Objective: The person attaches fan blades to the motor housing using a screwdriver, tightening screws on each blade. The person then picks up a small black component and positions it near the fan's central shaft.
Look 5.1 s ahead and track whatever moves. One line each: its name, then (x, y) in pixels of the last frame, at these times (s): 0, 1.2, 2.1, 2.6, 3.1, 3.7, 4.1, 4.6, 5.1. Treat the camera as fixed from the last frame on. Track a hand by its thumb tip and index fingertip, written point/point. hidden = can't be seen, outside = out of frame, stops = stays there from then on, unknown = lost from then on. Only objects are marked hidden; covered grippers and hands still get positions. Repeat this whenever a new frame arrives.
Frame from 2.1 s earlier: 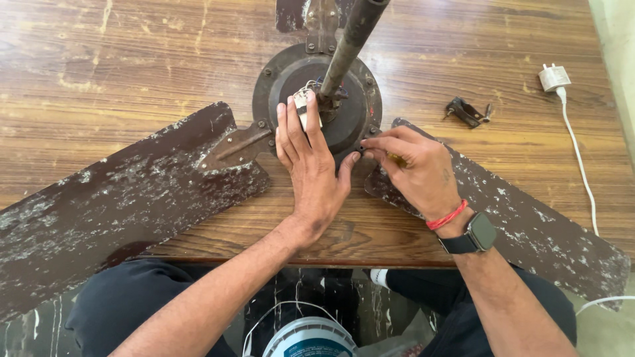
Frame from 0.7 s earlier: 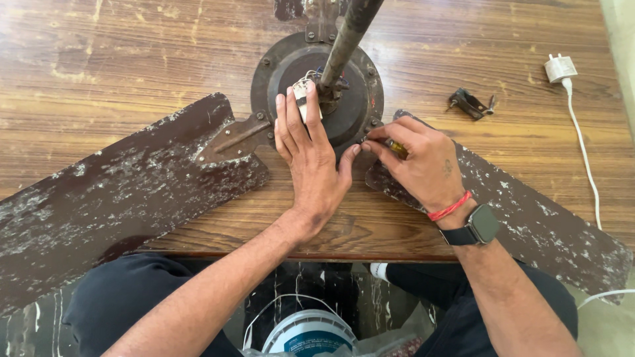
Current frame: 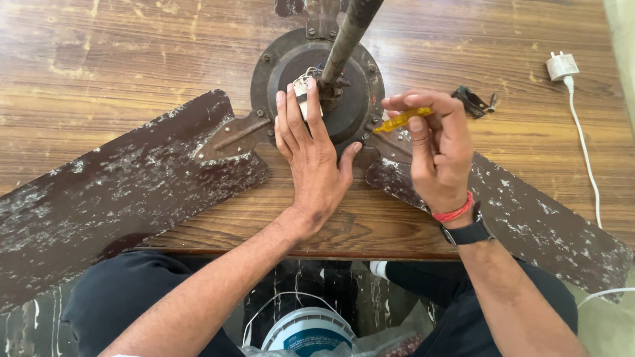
yellow screwdriver: (399, 121) (379, 130) stops
right hand: (412, 117)/(412, 106) (384, 131)/(390, 115) (383, 132)/(389, 116) (383, 131)/(399, 110) (384, 131)/(398, 110) (381, 134)/(398, 126) (383, 130)/(399, 125) (383, 132)/(404, 126) (386, 136)/(406, 127)

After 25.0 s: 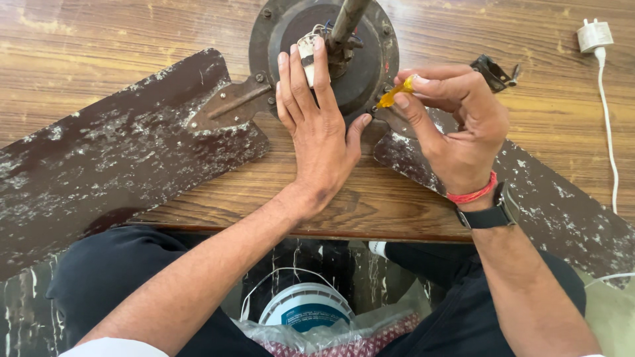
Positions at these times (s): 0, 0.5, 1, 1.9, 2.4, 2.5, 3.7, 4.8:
yellow screwdriver: (393, 95) (391, 95) (393, 97) (394, 99) (399, 101) (400, 102) (373, 209) (386, 206)
small black shackle clamp: (494, 73) (494, 73) (494, 73) (494, 73) (494, 73) (494, 73) (494, 73) (487, 46)
right hand: (401, 97)/(420, 88) (400, 103)/(414, 84) (395, 103)/(414, 92) (398, 104)/(419, 97) (397, 105)/(427, 101) (398, 108)/(429, 99) (377, 218)/(373, 198) (459, 48)/(483, 24)

